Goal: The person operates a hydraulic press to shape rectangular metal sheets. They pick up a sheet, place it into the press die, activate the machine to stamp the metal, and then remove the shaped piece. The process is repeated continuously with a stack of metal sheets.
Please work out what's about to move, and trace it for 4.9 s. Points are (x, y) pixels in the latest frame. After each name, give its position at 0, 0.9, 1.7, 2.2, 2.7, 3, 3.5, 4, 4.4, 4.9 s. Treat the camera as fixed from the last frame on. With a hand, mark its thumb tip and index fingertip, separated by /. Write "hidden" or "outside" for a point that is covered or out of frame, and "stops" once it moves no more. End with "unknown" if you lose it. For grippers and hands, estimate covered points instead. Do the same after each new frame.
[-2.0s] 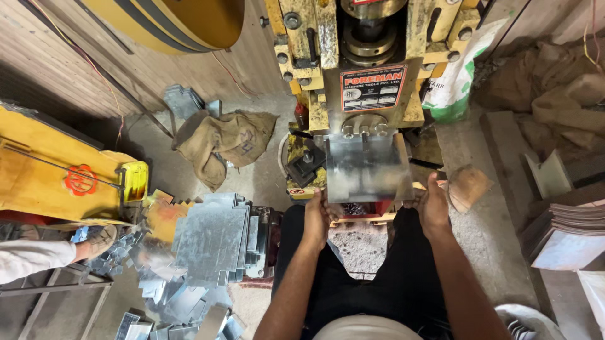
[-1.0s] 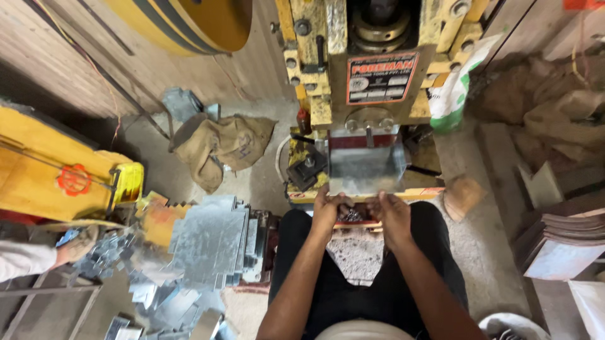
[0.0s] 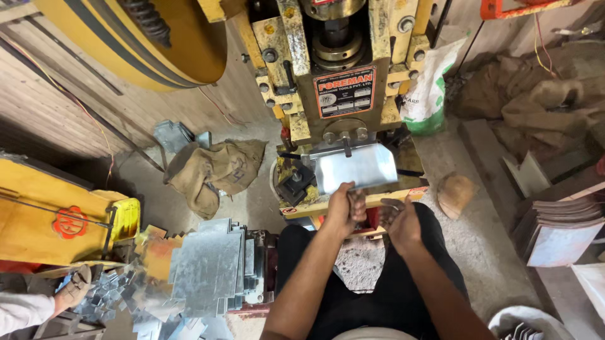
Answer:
notched galvanized metal sheet: (355, 168) (349, 165) (352, 169) (361, 205) outside hidden hidden hidden hidden hidden
notched galvanized metal sheet: (208, 268) (208, 268) (208, 268) (208, 268) (208, 268) (207, 265) (206, 266) (330, 220) (352, 198) (353, 194)
left hand: (353, 183)/(359, 197) (327, 192)/(315, 174) (331, 197)/(311, 171) (319, 263)/(323, 251) (299, 246)/(297, 237) (196, 260)/(171, 260) (187, 267)/(176, 274) (293, 230)/(295, 233) (325, 224)/(327, 223) (316, 215)/(327, 216)
right hand: (411, 197)/(385, 201) (371, 184)/(387, 164) (379, 178)/(387, 161) (393, 206)/(392, 195) (271, 313)/(261, 313) (307, 267)/(297, 265) (355, 259)/(346, 258) (360, 264)/(357, 248) (387, 218)/(391, 201) (398, 206)/(394, 199)

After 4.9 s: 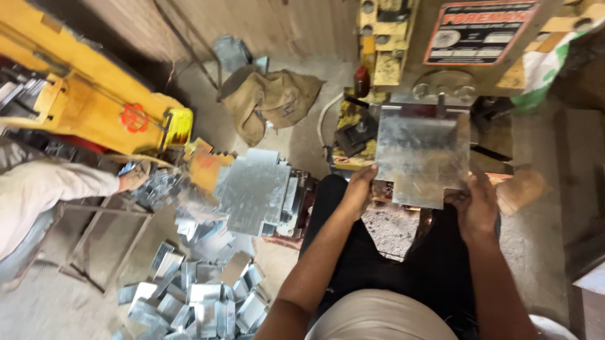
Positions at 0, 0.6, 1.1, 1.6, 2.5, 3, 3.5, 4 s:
notched galvanized metal sheet: (422, 153) (425, 131) (425, 150) (425, 141) (435, 128) (447, 141) (423, 139) (423, 144)
left hand: (374, 166)/(384, 170) (352, 154)/(379, 156) (394, 173)/(396, 162) (386, 166)/(385, 157) (367, 156)/(388, 160) (389, 168)/(403, 167) (387, 163)/(384, 150) (402, 208)/(407, 206)
right hand: (471, 179)/(467, 170) (503, 159)/(467, 154) (412, 215)/(399, 207) (462, 177)/(476, 158) (503, 155)/(479, 153) (471, 168)/(477, 159) (430, 171)/(422, 174) (431, 174)/(428, 175)

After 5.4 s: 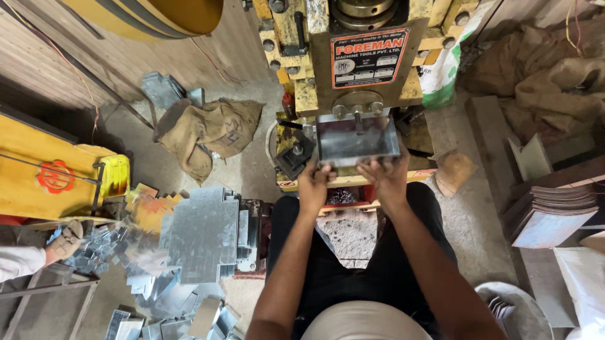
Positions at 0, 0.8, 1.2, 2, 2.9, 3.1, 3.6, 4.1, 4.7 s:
notched galvanized metal sheet: (356, 139) (366, 139) (349, 170) hidden hidden hidden hidden hidden hidden
notched galvanized metal sheet: (200, 234) (200, 234) (200, 234) (199, 221) (334, 190) (360, 167) (362, 156) (358, 133) (368, 156)
left hand: (328, 167)/(329, 162) (339, 167)/(320, 140) (317, 214)/(307, 189) (180, 216)/(153, 217) (295, 184)/(295, 188) (323, 184)/(320, 175) (325, 175)/(327, 169) (302, 159)/(327, 172) (343, 181)/(351, 169)
right hand: (372, 163)/(397, 141) (377, 155)/(394, 133) (381, 167)/(385, 160) (313, 221)/(302, 220) (361, 225)/(360, 204) (386, 186)/(388, 173) (397, 154)/(400, 138) (428, 137)/(396, 134) (359, 238)/(350, 228)

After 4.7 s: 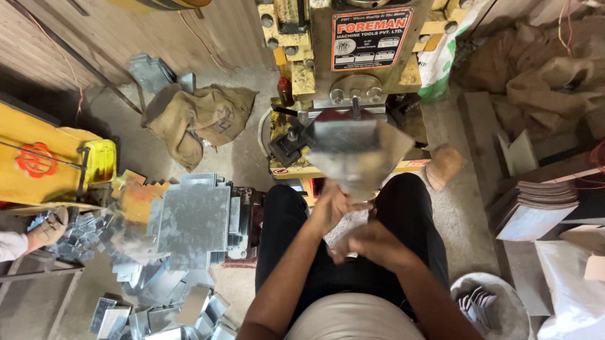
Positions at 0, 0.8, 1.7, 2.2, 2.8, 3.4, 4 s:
notched galvanized metal sheet: (359, 154) (351, 149) (365, 140) (347, 145) (349, 141) (350, 134) (344, 135)
left hand: (336, 179)/(343, 166) (313, 178)/(321, 178) (304, 169)/(326, 163) (324, 171)/(318, 162) (347, 200)/(351, 205) (347, 152)/(349, 171) (320, 169)/(307, 150)
right hand: (351, 236)/(341, 226) (394, 171)/(393, 156) (401, 147)/(394, 145) (366, 170)/(362, 174) (369, 168)/(365, 172) (407, 166)/(379, 168) (360, 164)/(384, 140)

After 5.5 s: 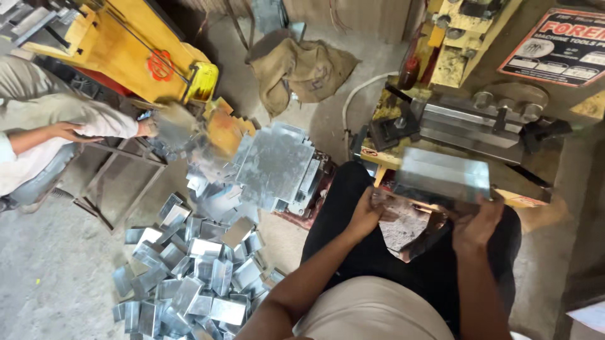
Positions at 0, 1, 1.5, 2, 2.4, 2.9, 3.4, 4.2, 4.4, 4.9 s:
notched galvanized metal sheet: (272, 166) (267, 148) (393, 186) (493, 162) (489, 159) (496, 156) (491, 149) (495, 155) (494, 153) (499, 149)
left hand: (384, 206)/(386, 191) (243, 131)/(215, 126) (344, 153)/(344, 157) (412, 169)/(414, 180) (411, 166)/(419, 165) (403, 149)/(414, 164) (406, 140)/(430, 154) (421, 167)/(421, 164) (415, 160)/(422, 164) (400, 140)/(419, 156)
right hand: (480, 197)/(488, 184) (431, 221)/(415, 215) (416, 244)/(417, 214) (504, 193)/(516, 176) (507, 181)/(510, 170) (541, 179)/(515, 168) (526, 163)/(514, 158) (501, 199)/(515, 183) (504, 192)/(503, 190) (538, 181)/(511, 180)

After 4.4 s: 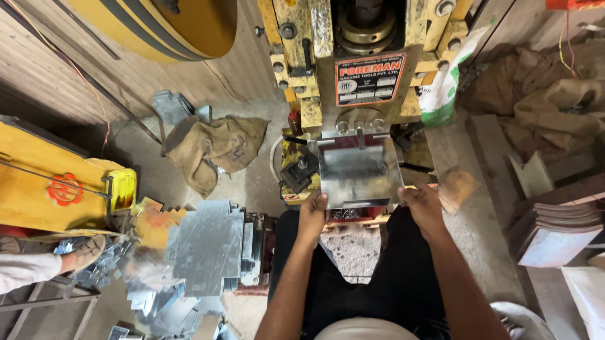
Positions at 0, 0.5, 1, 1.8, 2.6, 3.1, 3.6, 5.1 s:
notched galvanized metal sheet: (359, 171) (358, 167) (374, 168) (355, 162) (374, 185) (359, 157) (358, 149) outside
left hand: (324, 195)/(332, 195) (305, 185)/(327, 190) (322, 193)/(335, 189) (340, 228)/(353, 227) (353, 202)/(357, 213) (339, 190)/(327, 177) (333, 174)/(319, 170) (271, 229)/(266, 227)
right hand: (401, 189)/(401, 187) (415, 171)/(401, 178) (406, 174)/(406, 173) (366, 188)/(363, 193) (427, 180)/(401, 175) (368, 182)/(400, 160) (375, 170)/(395, 156) (271, 312)/(257, 311)

